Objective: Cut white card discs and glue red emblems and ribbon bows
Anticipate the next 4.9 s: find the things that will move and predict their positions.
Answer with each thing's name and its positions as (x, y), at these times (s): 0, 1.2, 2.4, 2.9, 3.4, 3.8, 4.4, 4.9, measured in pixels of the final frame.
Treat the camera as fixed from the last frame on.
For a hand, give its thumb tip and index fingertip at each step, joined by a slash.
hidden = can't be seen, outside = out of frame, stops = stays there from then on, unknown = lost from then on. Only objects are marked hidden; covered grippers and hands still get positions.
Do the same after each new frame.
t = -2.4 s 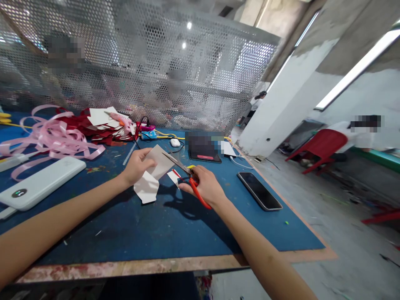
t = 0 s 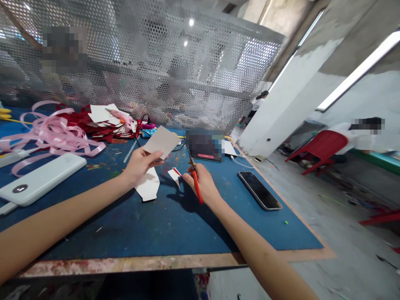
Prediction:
red-handled scissors: (194, 169) (185, 176) (187, 175) stops
small white card piece (disc): (161, 144) (157, 151) (165, 161) stops
left hand: (165, 152)/(162, 147) (168, 157)/(168, 155) (174, 166)/(175, 166) (176, 171)/(177, 172) (176, 170)/(177, 171) (175, 170)/(176, 170) (175, 170)/(176, 174) (170, 160)/(175, 167)
right hand: (184, 174)/(189, 173) (175, 181)/(185, 185) (173, 187)/(186, 184) (177, 179)/(183, 187) (180, 179)/(188, 190) (180, 177)/(191, 191) (179, 177)/(190, 194) (180, 175)/(194, 190)

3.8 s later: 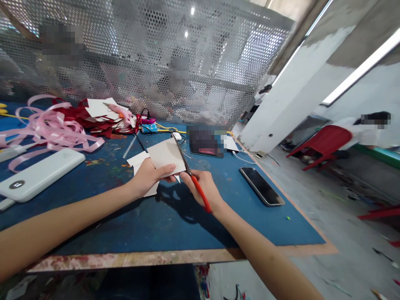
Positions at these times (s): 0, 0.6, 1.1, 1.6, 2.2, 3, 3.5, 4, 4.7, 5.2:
red-handled scissors: (189, 172) (189, 174) (190, 171) (203, 162) (189, 172) (191, 171) (190, 175) (196, 168) (190, 172) (193, 170)
small white card piece (disc): (167, 157) (166, 157) (167, 156) (165, 152) (164, 154) (164, 152) (158, 147) (157, 139) (172, 156) (170, 154)
left hand: (176, 165)/(177, 165) (176, 165)/(176, 169) (170, 155)/(175, 162) (167, 153)/(171, 153) (171, 157)/(167, 149) (171, 156)/(168, 150) (164, 155)/(163, 149) (157, 136)/(160, 135) (175, 160)/(166, 155) (173, 159)/(161, 155)
right hand: (181, 173)/(192, 187) (180, 173)/(191, 190) (181, 170)/(195, 186) (193, 164)/(193, 171) (177, 177)/(185, 178) (178, 178)/(192, 183) (178, 178)/(195, 188) (184, 171)/(192, 181) (179, 177)/(181, 173) (182, 177)/(190, 183)

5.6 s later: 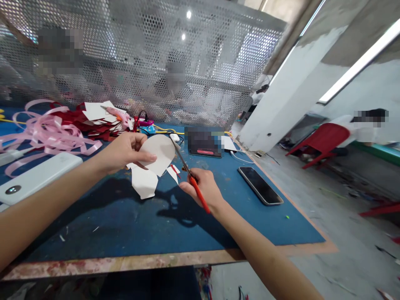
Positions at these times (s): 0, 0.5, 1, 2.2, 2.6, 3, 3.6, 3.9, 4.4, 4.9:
red-handled scissors: (189, 174) (185, 179) (181, 178) (188, 170) (188, 171) (181, 177) stops
small white card piece (disc): (157, 154) (149, 153) (151, 166) (150, 156) (161, 146) (152, 149) (156, 155) (155, 155) (151, 154) (157, 167)
left hand: (158, 158)/(148, 153) (147, 158)/(134, 153) (150, 168)/(133, 159) (156, 143)/(153, 146) (161, 151)/(161, 142) (166, 154)/(162, 142) (171, 163)/(170, 150) (170, 163)/(169, 150) (164, 167)/(166, 155) (167, 179)/(174, 165)
right hand: (176, 181)/(193, 186) (174, 183)/(192, 189) (167, 194)/(184, 185) (177, 178)/(183, 172) (175, 178)/(182, 174) (169, 186)/(177, 182) (174, 188)/(177, 189) (171, 185)/(183, 190) (168, 188)/(187, 186) (170, 185)/(182, 191)

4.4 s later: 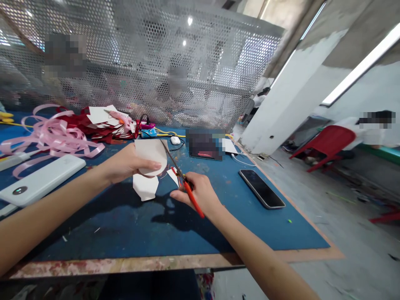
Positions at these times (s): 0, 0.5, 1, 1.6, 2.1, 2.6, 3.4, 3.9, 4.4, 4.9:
red-handled scissors: (183, 180) (182, 182) (185, 179) (185, 180) (187, 179) (187, 177) (190, 176) (190, 179) (190, 173) (186, 180)
small white card piece (disc): (151, 157) (157, 169) (158, 155) (164, 160) (158, 157) (154, 143) (159, 151) (151, 150) (160, 161) (161, 163)
left hand: (164, 169)/(166, 158) (167, 181)/(174, 167) (162, 167)/(161, 163) (173, 167)/(171, 162) (165, 167)/(161, 167) (158, 146)/(158, 137) (162, 154)/(161, 147) (152, 152)/(153, 146) (162, 162)/(160, 158) (163, 163)/(160, 165)
right hand: (168, 190)/(187, 189) (170, 187)/(182, 193) (172, 185)/(188, 190) (173, 187)/(176, 184) (174, 187)/(189, 190) (173, 184)/(191, 190) (179, 180)/(192, 188) (178, 183)/(196, 190) (175, 185)/(185, 179) (174, 188)/(184, 182)

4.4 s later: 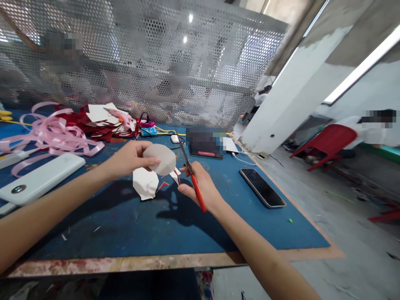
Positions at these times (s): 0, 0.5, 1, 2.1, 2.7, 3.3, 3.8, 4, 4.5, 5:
red-handled scissors: (191, 172) (187, 178) (187, 177) (187, 182) (191, 178) (185, 182) (185, 183) (187, 182) (190, 176) (188, 178)
small white card piece (disc): (160, 159) (161, 162) (161, 167) (155, 165) (158, 172) (161, 176) (155, 176) (157, 173) (159, 161) (162, 168)
left hand: (162, 160)/(161, 157) (164, 161)/(161, 163) (162, 163)/(158, 168) (158, 162)/(156, 165) (160, 170)/(159, 172) (160, 173)/(163, 174) (153, 172)/(159, 173) (155, 169)/(151, 173) (162, 159)/(150, 159) (165, 166)/(149, 165)
right hand: (175, 184)/(185, 178) (174, 187)/(185, 180) (175, 190)/(186, 181) (176, 185)/(189, 189) (176, 187)/(188, 176) (170, 196)/(183, 184) (171, 195)/(187, 187) (175, 184)/(191, 188) (176, 185)/(187, 178) (180, 187)/(184, 182)

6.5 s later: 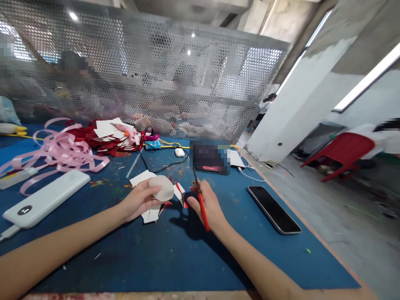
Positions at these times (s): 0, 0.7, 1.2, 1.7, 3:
red-handled scissors: (199, 193) (198, 182) (223, 175) (212, 177) (208, 179)
small white card piece (disc): (161, 188) (148, 179) (102, 201) (101, 204) (101, 204)
long irregular white card sheet: (149, 210) (149, 210) (149, 210) (146, 201) (92, 214)
left hand: (163, 186)/(165, 180) (148, 172)/(151, 170) (116, 187)/(119, 182) (142, 177)/(145, 170) (111, 167)/(110, 163)
right hand: (188, 196)/(192, 192) (193, 187)/(200, 186) (216, 179)/(224, 176) (210, 182)/(215, 178) (204, 184)/(210, 180)

